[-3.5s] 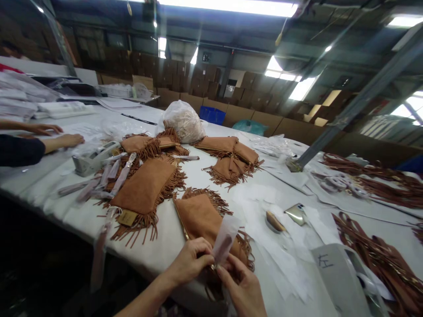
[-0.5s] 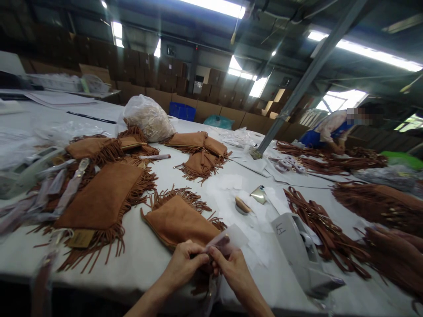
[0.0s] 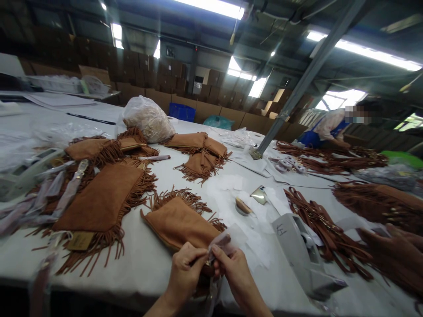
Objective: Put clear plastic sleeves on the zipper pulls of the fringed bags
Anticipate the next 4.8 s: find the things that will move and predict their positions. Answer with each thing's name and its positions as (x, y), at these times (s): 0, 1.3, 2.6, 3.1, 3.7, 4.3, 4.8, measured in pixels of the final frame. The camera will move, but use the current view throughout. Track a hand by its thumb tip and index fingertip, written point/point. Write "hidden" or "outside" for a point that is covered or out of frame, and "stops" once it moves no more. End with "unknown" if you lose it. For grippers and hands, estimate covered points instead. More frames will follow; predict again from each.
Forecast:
clear plastic sleeve: (221, 244) (219, 248) (213, 252) (211, 253) (210, 253) (214, 244) (213, 245)
small piece of clear tape: hidden hidden hidden (337, 286) outside (202, 261) (201, 262)
left hand: (207, 254)/(212, 254) (208, 266)/(211, 272) (200, 276)/(202, 272) unknown
right hand: (212, 243)/(211, 254) (215, 244)/(213, 249) (341, 264)/(334, 265) (343, 274)/(342, 281) outside (201, 262)/(201, 274) (202, 261)/(203, 258)

